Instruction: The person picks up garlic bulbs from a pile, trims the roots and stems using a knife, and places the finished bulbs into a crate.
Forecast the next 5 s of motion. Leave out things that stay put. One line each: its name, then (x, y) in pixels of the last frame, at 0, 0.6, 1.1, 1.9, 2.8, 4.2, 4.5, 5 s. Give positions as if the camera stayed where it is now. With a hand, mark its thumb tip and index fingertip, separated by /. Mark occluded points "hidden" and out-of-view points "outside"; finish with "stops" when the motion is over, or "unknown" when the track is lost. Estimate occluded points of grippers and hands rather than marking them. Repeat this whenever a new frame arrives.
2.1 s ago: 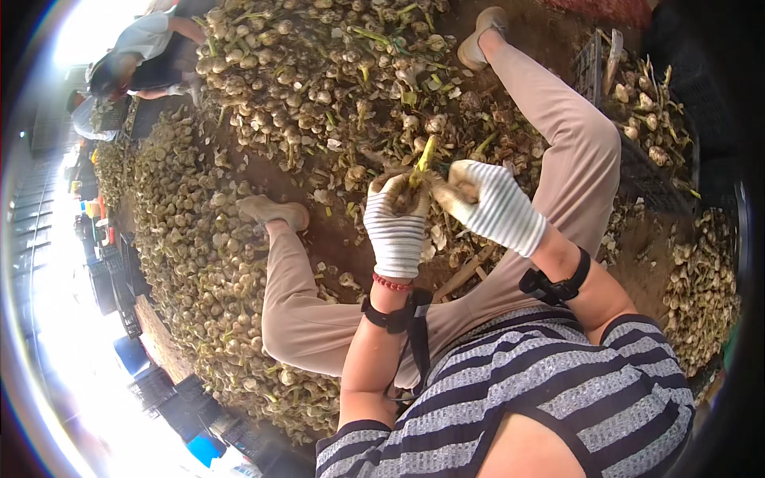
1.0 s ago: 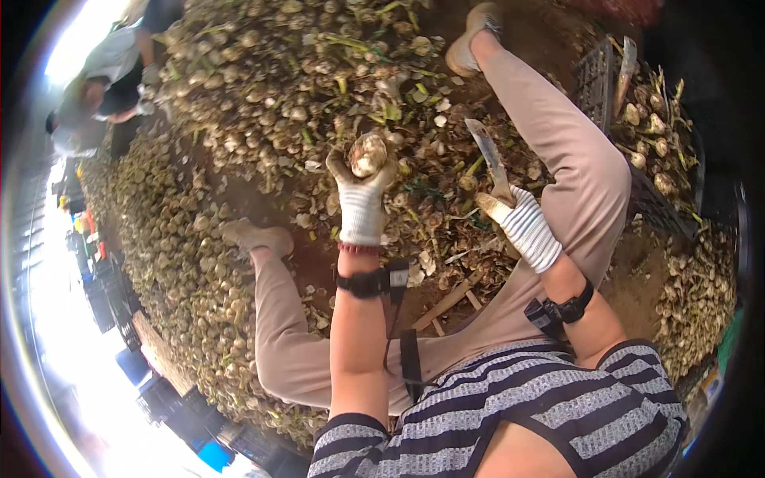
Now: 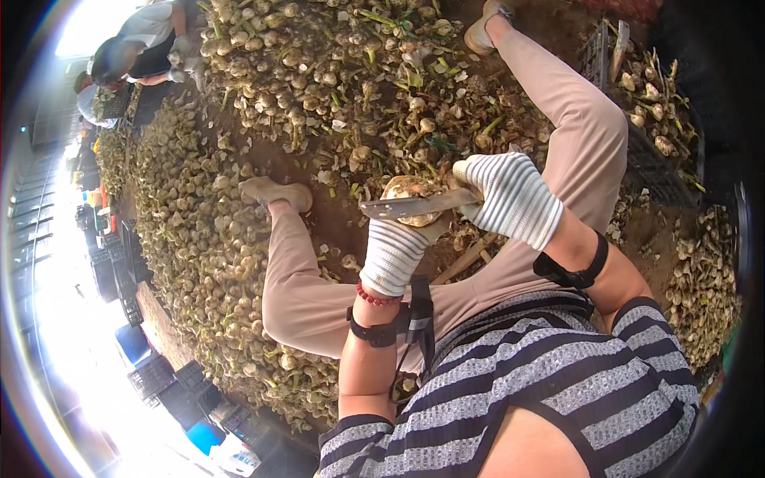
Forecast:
knife: (424, 203) (433, 203) (448, 149) (424, 217) (463, 131) (482, 116) (479, 140) (410, 205)
large white garlic bulb: (410, 197) (415, 203) (405, 199) (417, 197) (368, 190) hidden hidden hidden
brownish garlic bulb: (360, 157) (360, 157) (360, 157) (360, 157) (360, 157) (342, 149) (361, 195) (397, 200)
left hand: (444, 216)/(441, 209) (451, 223)/(444, 204) (400, 198)/(412, 177) (450, 216)/(440, 196) (374, 174)/(374, 169) (329, 163)/(343, 142) (389, 185)/(378, 169) (434, 217)/(423, 202)
right hand: (460, 198)/(466, 185) (463, 192)/(469, 182) (465, 161)/(472, 160) (460, 207)/(468, 193) (464, 158)/(467, 165) (474, 151)/(481, 164) (480, 150)/(487, 156) (442, 198)/(448, 184)

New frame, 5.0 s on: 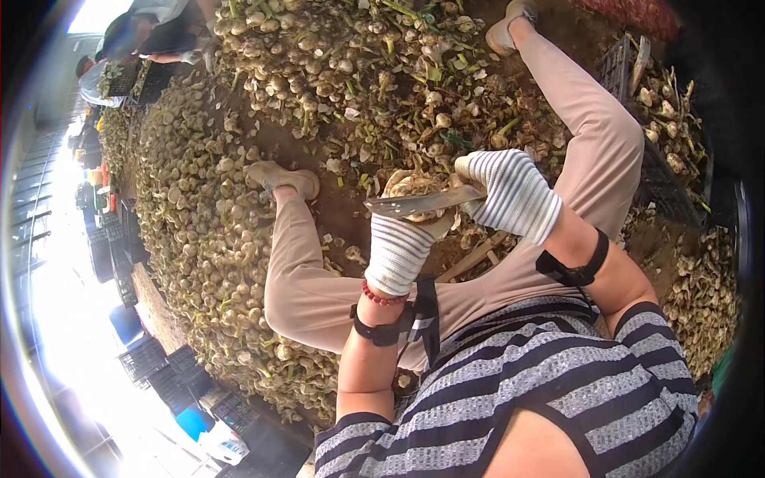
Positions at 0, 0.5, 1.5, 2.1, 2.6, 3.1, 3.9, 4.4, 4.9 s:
knife: (428, 201) (442, 189) (447, 164) (550, 107) (576, 105) (524, 108) (484, 140) (428, 213) (434, 208)
brownish garlic bulb: (415, 195) (426, 193) (391, 170) hidden hidden hidden hidden hidden hidden
garlic bulb with green stem: hidden hidden hidden (497, 127) (490, 126) (390, 167) (398, 194) (415, 194) (419, 196)
left hand: (450, 215)/(439, 198) (462, 207)/(445, 186) (387, 166)/(390, 156) (442, 159)/(440, 154) (490, 145)/(499, 129) (369, 168)/(394, 153) (432, 189)/(406, 169) (443, 212)/(433, 196) (449, 218)/(445, 207)
right hand: (461, 195)/(468, 182) (472, 172)/(471, 170) (448, 166)/(452, 170) (532, 134)/(534, 150) (553, 126)/(556, 138) (517, 139)/(522, 150) (496, 166)/(505, 162) (467, 201)/(471, 190) (473, 194)/(475, 185)

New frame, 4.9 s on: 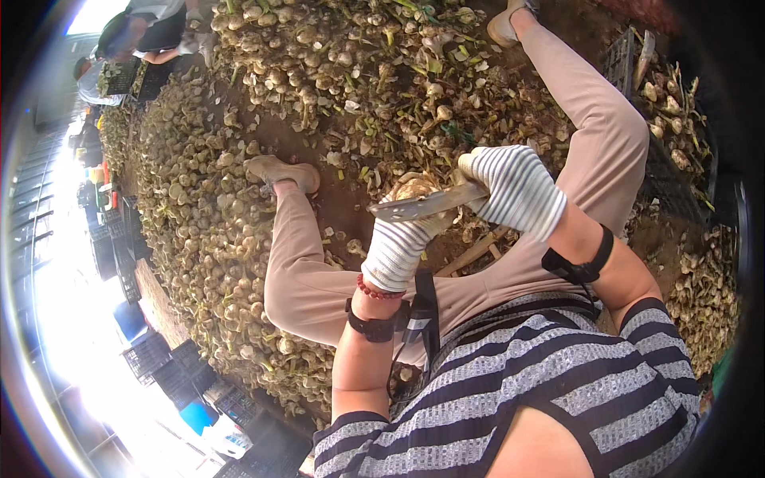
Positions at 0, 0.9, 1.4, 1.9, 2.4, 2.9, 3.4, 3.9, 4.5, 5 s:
knife: (433, 202) (485, 95) (449, 162) (520, 104) (554, 114) (506, 147) (416, 219) (431, 200) (516, 145) (477, 116)
garlic bulb with green stem: (416, 191) (407, 185) (410, 169) hidden hidden hidden hidden hidden hidden hidden
large dirty garlic bulb: hidden hidden hidden hidden (489, 79) (391, 149) (408, 195) (418, 197) (407, 230) (367, 174)
left hand: (448, 213)/(444, 201) (438, 190)/(393, 152) (428, 167)/(411, 149) (431, 122)/(430, 108) (492, 102)/(499, 94) (408, 168)/(399, 141) (449, 223)/(433, 196) (455, 218)/(447, 199) (466, 240)/(439, 196) (369, 163)/(372, 161)
right hand: (472, 188)/(474, 178) (469, 146)/(465, 145) (456, 177)/(462, 173) (503, 130)/(509, 143) (534, 136)/(532, 148) (497, 158)/(502, 150) (453, 215)/(466, 198) (462, 193)/(469, 181) (503, 143)/(510, 140) (480, 148)/(481, 149)

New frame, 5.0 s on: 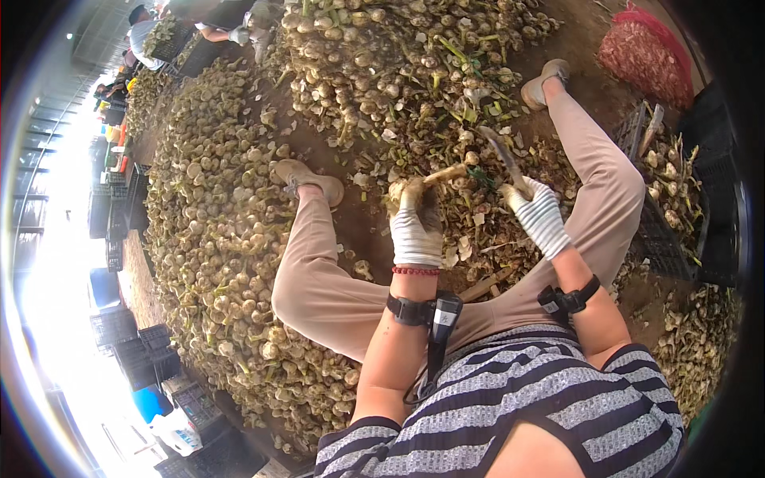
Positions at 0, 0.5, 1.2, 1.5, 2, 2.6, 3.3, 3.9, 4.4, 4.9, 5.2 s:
knife: (507, 161) (489, 168) (461, 157) (518, 193) (449, 239) (496, 184) (543, 146) (533, 145) (460, 216) (463, 217) (528, 175)
large dirty garlic bulb: (406, 191) (401, 184) (455, 199) (437, 213) (438, 222) (369, 236) hidden hidden hidden hidden hidden
small garlic bulb with stem: hidden hidden hidden hidden hidden hidden (445, 186) (435, 168) (444, 203) stops
left hand: (411, 181)/(413, 180) (410, 178)/(412, 173) (471, 217)/(441, 188) (466, 228)/(440, 195) (469, 253)/(449, 219) (401, 256)/(381, 217) (459, 195)/(440, 185) (445, 183)/(430, 161) (474, 222)/(462, 216) (478, 233)/(470, 219) (484, 222)/(457, 190)
right hand: (505, 188)/(505, 190) (488, 196)/(490, 201) (465, 213)/(460, 212) (508, 198)/(519, 197) (487, 230)/(495, 220) (509, 190)/(517, 187) (528, 169)/(531, 181) (522, 173)/(524, 183) (495, 215)/(499, 207) (494, 206)/(498, 199) (514, 178)/(519, 178)

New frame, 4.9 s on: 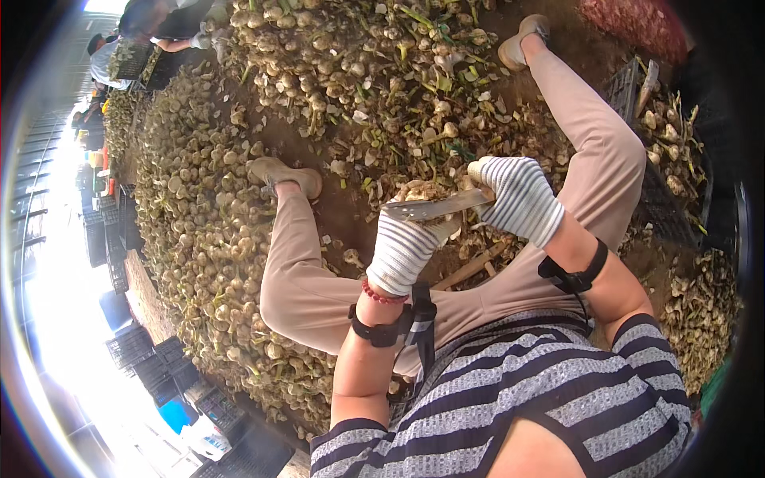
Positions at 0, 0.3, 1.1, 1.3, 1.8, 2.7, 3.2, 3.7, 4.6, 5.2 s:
knife: (440, 206) (513, 146) (465, 147) (482, 140) (431, 224) (466, 138) (476, 175) (475, 148) (540, 118) (541, 117)
small garlic bulb with stem: (421, 196) (416, 202) (417, 174) (414, 175) (422, 207) (419, 199) (420, 195) hidden hidden hidden
tan garlic bulb: (442, 108) (442, 108) (442, 108) (442, 108) (442, 108) (442, 108) (442, 108) (442, 108) (442, 108) (424, 126)
left hand: (457, 221)/(448, 206) (459, 215)/(427, 178) (421, 194)/(408, 166) (427, 197)/(419, 167) (449, 230)/(449, 211) (448, 207)/(409, 171) (443, 189)/(431, 177) (324, 189)/(311, 184) (432, 112)/(421, 107) (430, 135)/(414, 123)
right hand: (473, 190)/(478, 181) (498, 151)/(504, 150) (469, 194)/(466, 180) (485, 181)/(482, 168) (468, 217)/(476, 202) (463, 198)/(455, 186) (470, 188)/(480, 189) (483, 176)/(494, 178) (534, 147)/(534, 148) (537, 146)/(534, 148)

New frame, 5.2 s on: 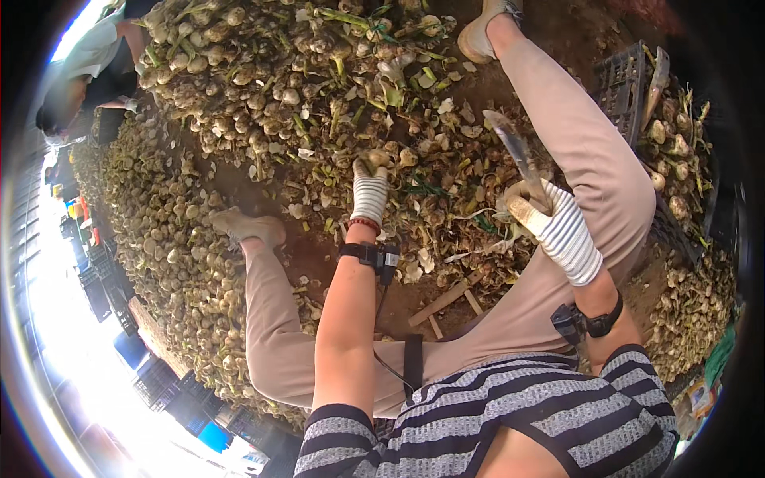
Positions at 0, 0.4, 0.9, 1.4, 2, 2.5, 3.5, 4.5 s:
knife: (518, 158) (507, 153) (550, 144) (543, 147) (566, 142) (585, 139) (558, 140) (569, 144)
tan garlic bulb: (377, 159) (392, 155) (364, 140) (373, 160) (726, 158) hidden hidden hidden
garlic bulb with green stem: hidden hidden hidden hidden hidden hidden (394, 138) (344, 183)
left hand: (387, 162)/(368, 148) (393, 171)/(380, 158) (374, 149)/(368, 146) (386, 156)/(383, 147) (725, 177)/(718, 171) (364, 138)/(367, 132) (412, 138)/(393, 129) (337, 179)/(346, 162)
right hand: (511, 202)/(508, 201) (503, 202)/(502, 200) (533, 192)/(526, 186) (520, 193)/(516, 192) (535, 174)/(528, 167) (555, 169)/(543, 164) (529, 172)/(522, 175) (545, 179)/(537, 172)

